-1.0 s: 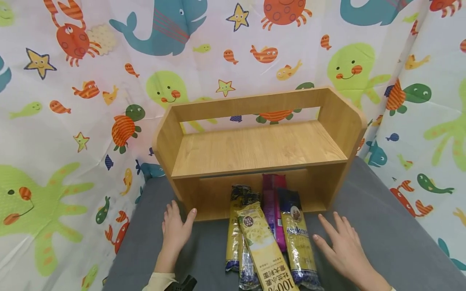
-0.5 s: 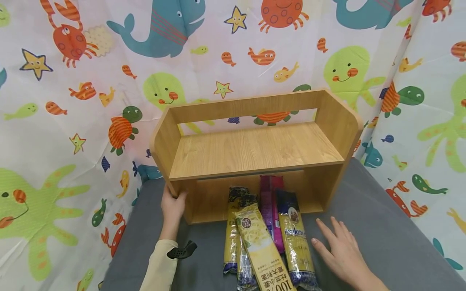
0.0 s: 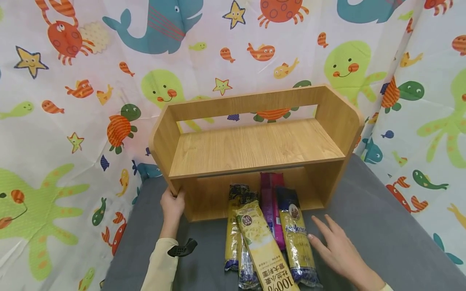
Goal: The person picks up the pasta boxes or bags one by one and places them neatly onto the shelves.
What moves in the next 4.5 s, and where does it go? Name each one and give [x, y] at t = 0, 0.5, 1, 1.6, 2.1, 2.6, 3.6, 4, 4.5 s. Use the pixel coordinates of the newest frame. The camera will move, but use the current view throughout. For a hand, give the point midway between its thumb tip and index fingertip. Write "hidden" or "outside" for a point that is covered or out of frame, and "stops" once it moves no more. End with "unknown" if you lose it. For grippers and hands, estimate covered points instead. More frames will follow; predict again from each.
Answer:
pale yellow pasta bag with Chinese text: [263, 250] [263, 250] [263, 250] [264, 249] [265, 251] [266, 253] [258, 237] [243, 203] [231, 160]
right hand: [309, 224] [300, 225] [272, 237] [272, 249] [271, 250] [273, 250] [258, 218] [244, 177] [236, 148]

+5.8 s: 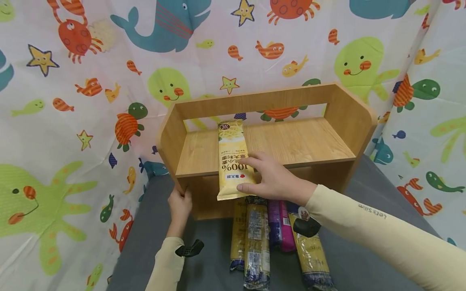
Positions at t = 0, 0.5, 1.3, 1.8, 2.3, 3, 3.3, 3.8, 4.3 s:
pale yellow pasta bag with Chinese text: [234, 158] [229, 157] [196, 153] [191, 154] stops
blue and yellow Ankara spaghetti bag: [309, 243] [309, 243] [309, 243] [309, 243] [309, 243] [309, 243] [309, 243] [309, 243] [292, 222]
right hand: [240, 173] [232, 179] [195, 175] [190, 176] [217, 183] [313, 191] [323, 209] [313, 232] [308, 235]

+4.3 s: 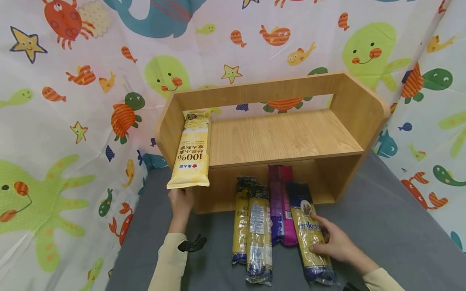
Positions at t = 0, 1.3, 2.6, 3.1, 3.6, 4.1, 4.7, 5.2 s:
blue and yellow Ankara spaghetti bag: [309, 232] [313, 233] [315, 241] [308, 249] [311, 236] [311, 183] [283, 150] [260, 142]
right hand: [311, 230] [312, 230] [312, 233] [304, 234] [304, 209] [309, 169] [283, 143] [262, 136]

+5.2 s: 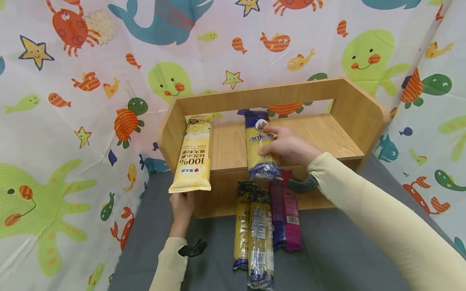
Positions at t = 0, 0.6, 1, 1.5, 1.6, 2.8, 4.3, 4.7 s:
blue and yellow Ankara spaghetti bag: [261, 145] [257, 147] [257, 147] [238, 149] [234, 150] [226, 150] stops
right hand: [263, 140] [262, 141] [255, 157] [237, 160] [233, 160] [262, 177] [287, 210] [285, 207]

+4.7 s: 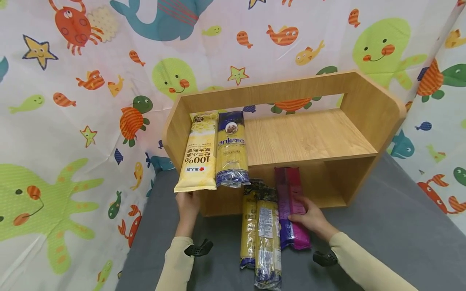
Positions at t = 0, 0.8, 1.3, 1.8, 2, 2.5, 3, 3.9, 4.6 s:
pink and purple pasta bag: [291, 208] [298, 219] [306, 231] [318, 242] [326, 245] [342, 252] [349, 245] [322, 182] [290, 151]
right hand: [292, 206] [299, 218] [307, 228] [317, 236] [326, 239] [348, 246] [363, 241] [323, 172] [290, 146]

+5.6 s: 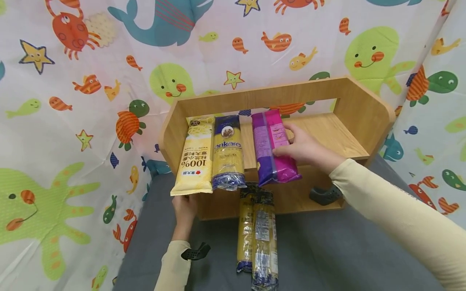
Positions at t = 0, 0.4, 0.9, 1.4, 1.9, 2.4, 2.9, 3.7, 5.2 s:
pink and purple pasta bag: [273, 146] [274, 148] [271, 148] [259, 147] stops
right hand: [279, 137] [283, 145] [275, 160] [263, 161] [264, 161] [306, 172] [307, 200] [272, 224] [263, 226]

